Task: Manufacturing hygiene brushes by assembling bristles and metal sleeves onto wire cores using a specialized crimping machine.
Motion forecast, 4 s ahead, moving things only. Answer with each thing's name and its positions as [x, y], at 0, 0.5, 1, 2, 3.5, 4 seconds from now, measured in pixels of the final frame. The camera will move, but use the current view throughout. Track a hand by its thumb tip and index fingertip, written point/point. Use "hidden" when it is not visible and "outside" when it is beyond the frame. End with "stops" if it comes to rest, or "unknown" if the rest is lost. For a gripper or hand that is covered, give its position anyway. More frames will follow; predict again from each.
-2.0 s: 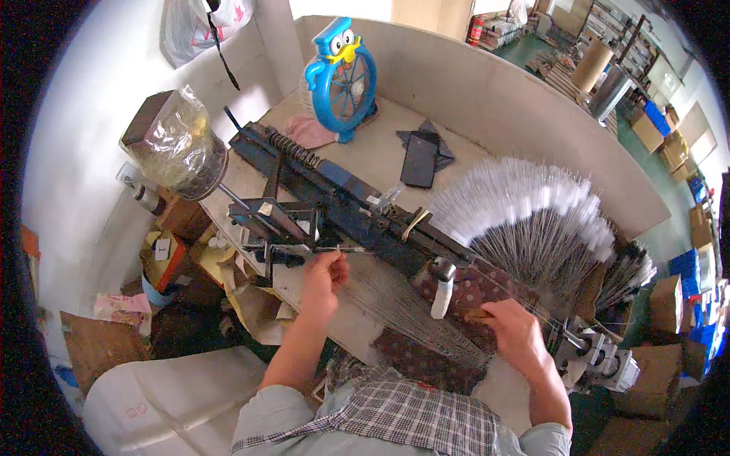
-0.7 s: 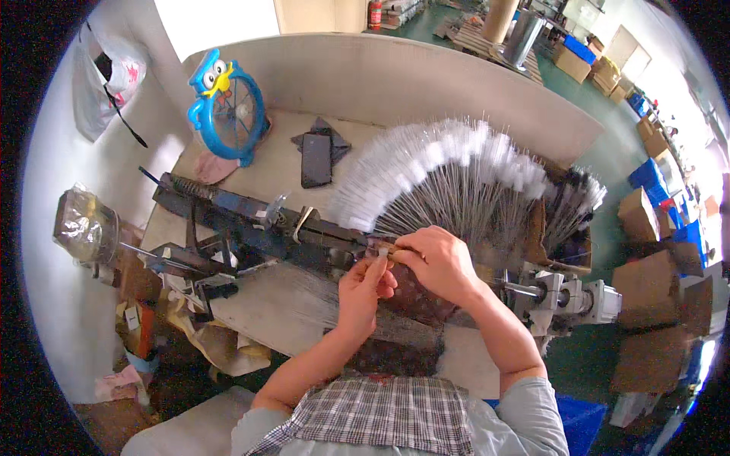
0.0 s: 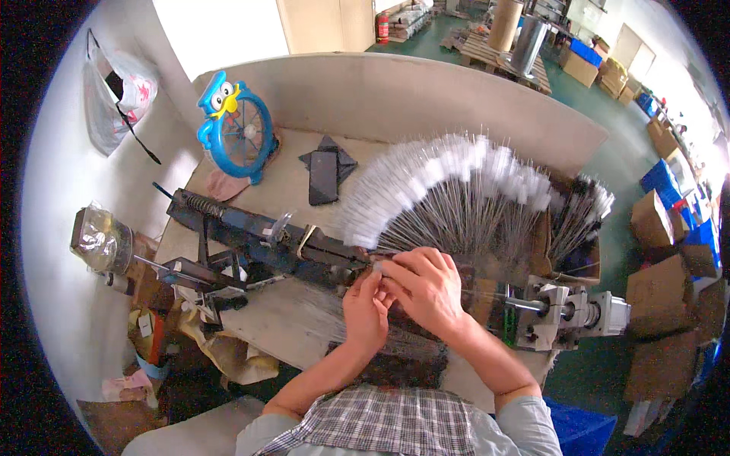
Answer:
wire brush with white bristles: [382, 268] [380, 269] [380, 269] [386, 268] [419, 279] [419, 279]
black bristle dispenser lever: [208, 310] [208, 310] [208, 310] [208, 310] [194, 302] [204, 313]
left hand: [372, 274]/[379, 272] [376, 276]/[379, 274] [371, 277]/[376, 277] [383, 276]/[382, 268] [187, 312]/[197, 312] [378, 296]/[376, 293]
right hand: [391, 281]/[389, 268] [395, 284]/[389, 268] [389, 282]/[382, 267] [400, 285]/[400, 269] [458, 342]/[459, 338] [463, 343]/[458, 334]

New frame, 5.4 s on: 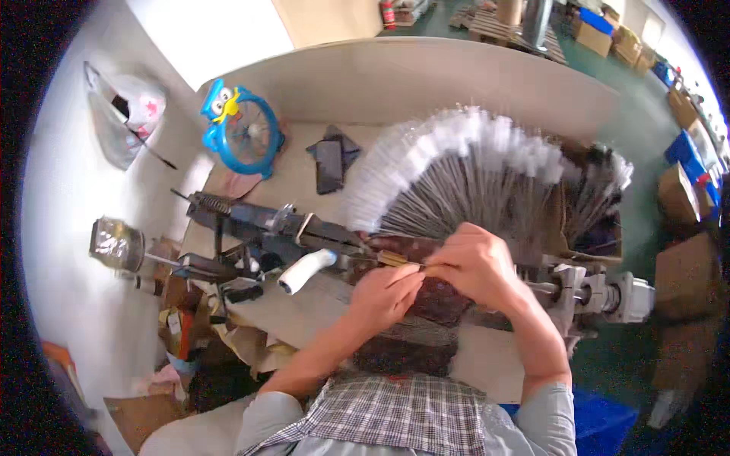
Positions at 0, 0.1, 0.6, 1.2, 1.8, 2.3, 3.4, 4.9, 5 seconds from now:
white clamp lever handle: [306, 270] [306, 270] [327, 273] [368, 286] stops
small yellow bristle comb: [394, 260] [385, 258] [387, 260] [398, 267] [407, 273] [418, 292] [400, 241] hidden hidden
wire brush with white bristles: [422, 268] [370, 248] [361, 251] [362, 244] [395, 258] [395, 258] [395, 258] [364, 254] [364, 253]
left hand: [418, 285]/[422, 270] [388, 296]/[387, 285] [348, 275]/[376, 287] [372, 283]/[367, 291] [337, 279]/[335, 277] [268, 280]/[274, 282] [378, 257]/[384, 257] stops
right hand: [437, 270]/[439, 267] [387, 256]/[390, 251] [377, 252]/[382, 249] [383, 259]/[380, 255] [407, 275]/[406, 263] [420, 294]/[419, 284] [412, 246]/[417, 240] [393, 267]/[385, 247] [394, 267]/[386, 247]

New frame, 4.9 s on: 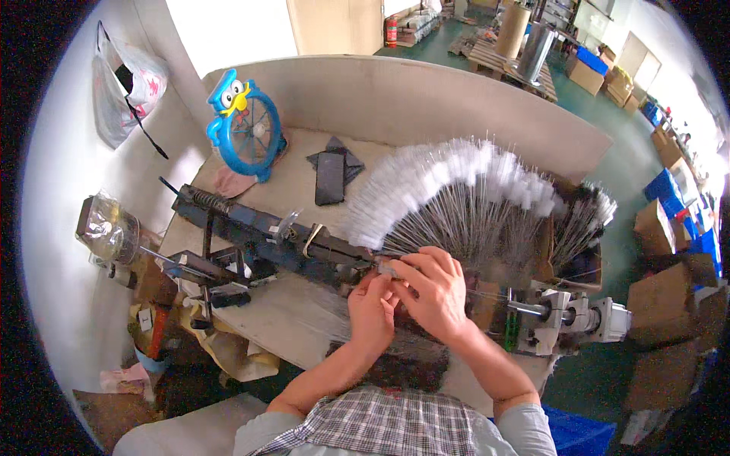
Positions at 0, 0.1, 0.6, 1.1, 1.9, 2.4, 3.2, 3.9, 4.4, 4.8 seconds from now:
white clamp lever handle: [371, 300] [371, 300] [371, 300] [371, 300] [371, 300] [371, 300] [337, 286] [326, 284] stops
wire brush with white bristles: [388, 270] [387, 269] [386, 271] [387, 270] [441, 287] [441, 287] [441, 287] [415, 280] hidden hidden
wire brush with white bristles: hidden hidden hidden hidden hidden [428, 327] [435, 334] [474, 242] [404, 282] [378, 264]
left hand: [387, 275]/[387, 274] [386, 276]/[387, 273] [388, 275]/[392, 272] [390, 276]/[394, 268] [344, 299]/[354, 292] [182, 304]/[195, 303] [333, 276]/[358, 298] [469, 290]/[466, 288] [387, 311]/[387, 301] [319, 277]/[339, 280]
right hand: [402, 284]/[399, 265] [403, 284]/[400, 265] [406, 285]/[404, 268] [409, 287]/[408, 268] [455, 328]/[453, 317] [451, 336]/[454, 330] [465, 345]/[460, 337] [513, 282]/[510, 273] [406, 288]/[408, 282] [378, 268]/[383, 267]

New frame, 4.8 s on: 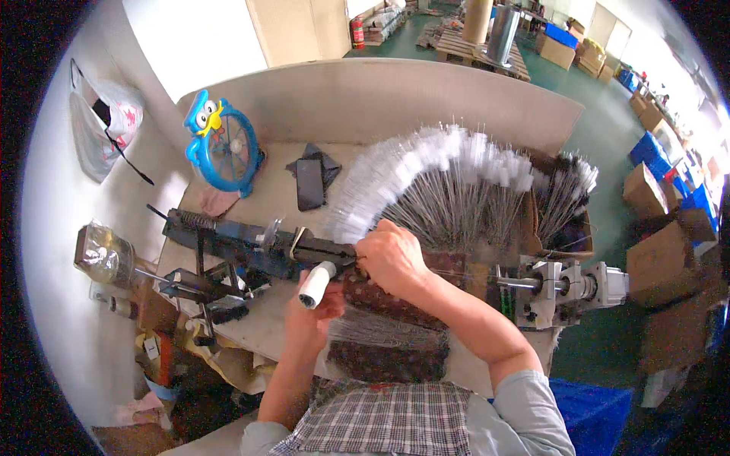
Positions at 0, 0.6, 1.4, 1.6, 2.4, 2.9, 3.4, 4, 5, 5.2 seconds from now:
white clamp lever handle: [316, 284] [365, 296] [358, 292] stops
small yellow bristle comb: [385, 279] [385, 279] [392, 286] [394, 291] [426, 269] [386, 245] [388, 256] hidden hidden hidden
wire brush with white bristles: [360, 255] [402, 265] [402, 265] [402, 265] [402, 265] [402, 265] [374, 259] stops
left hand: [307, 278]/[328, 278] [369, 289]/[371, 284] [251, 292]/[260, 295] [255, 294]/[261, 296] [401, 272]/[408, 272] [375, 266]/[381, 269] [359, 261]/[381, 261] [370, 267]/[374, 265] stops
right hand: [364, 261]/[369, 259] [398, 302]/[398, 293] [397, 291]/[393, 275] [404, 294]/[400, 281] [440, 274]/[439, 261] [400, 247]/[404, 241] [388, 263]/[391, 252] [390, 272]/[385, 259] stops

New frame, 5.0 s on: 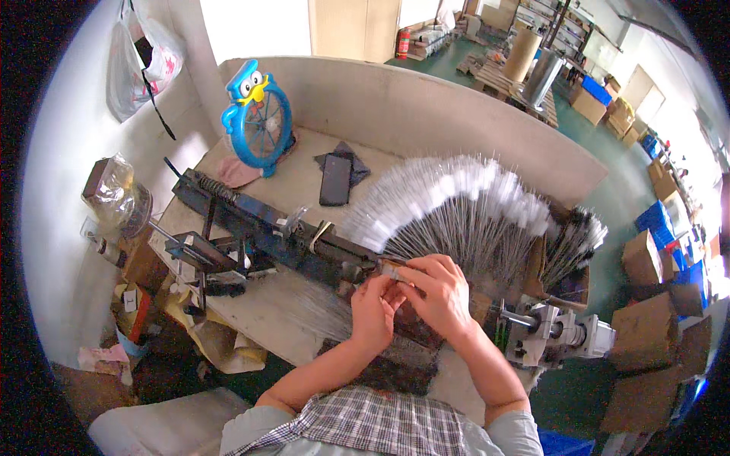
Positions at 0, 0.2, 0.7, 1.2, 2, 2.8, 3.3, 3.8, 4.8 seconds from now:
wire brush with white bristles: [391, 271] [391, 271] [390, 270] [403, 280] [428, 285] stops
left hand: [383, 277]/[388, 278] [384, 276]/[389, 274] [388, 277]/[390, 277] [358, 270]/[389, 269] [278, 308]/[279, 300] [271, 312]/[270, 305] [278, 310]/[278, 304] [276, 313]/[277, 308] [236, 316]/[229, 313]
right hand: [407, 286]/[407, 271] [406, 284]/[403, 268] [405, 287]/[407, 268] [421, 297]/[424, 291] [419, 255]/[398, 249] [429, 230]/[414, 214] [409, 254]/[394, 233] [408, 255]/[395, 233] [409, 242]/[406, 233]

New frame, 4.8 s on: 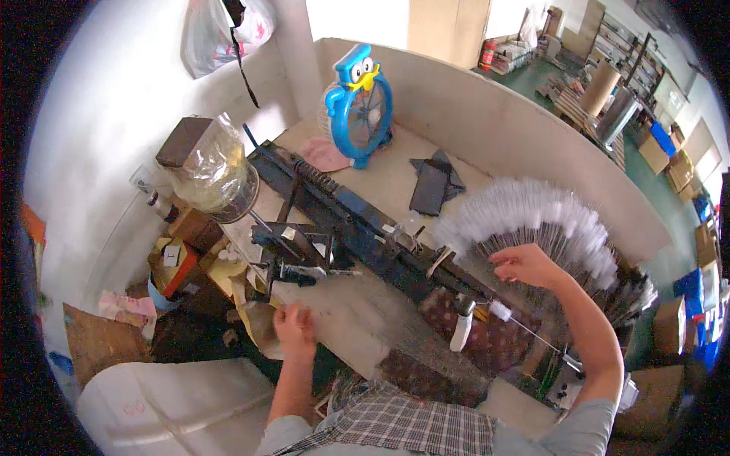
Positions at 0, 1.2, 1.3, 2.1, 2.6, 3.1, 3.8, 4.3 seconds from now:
wire brush with white bristles: [519, 324] [519, 324] [519, 324] [519, 324] [519, 324] [519, 324] [508, 346] [538, 350]
black bristle dispenser lever: [270, 282] [270, 282] [270, 282] [270, 282] [243, 271] [279, 284] stops
left hand: [296, 306]/[286, 300] [335, 282]/[333, 271] [335, 282]/[333, 271] [314, 307]/[317, 310] [228, 270]/[243, 282] [434, 321]/[432, 310] [542, 354]/[550, 342] [547, 346]/[551, 341]
right hand: [497, 272]/[494, 262] [446, 355]/[444, 346] [447, 356]/[444, 346] [441, 367]/[435, 357] [470, 387]/[464, 376] [477, 372]/[479, 368] [482, 367]/[483, 355] [485, 372]/[483, 360]

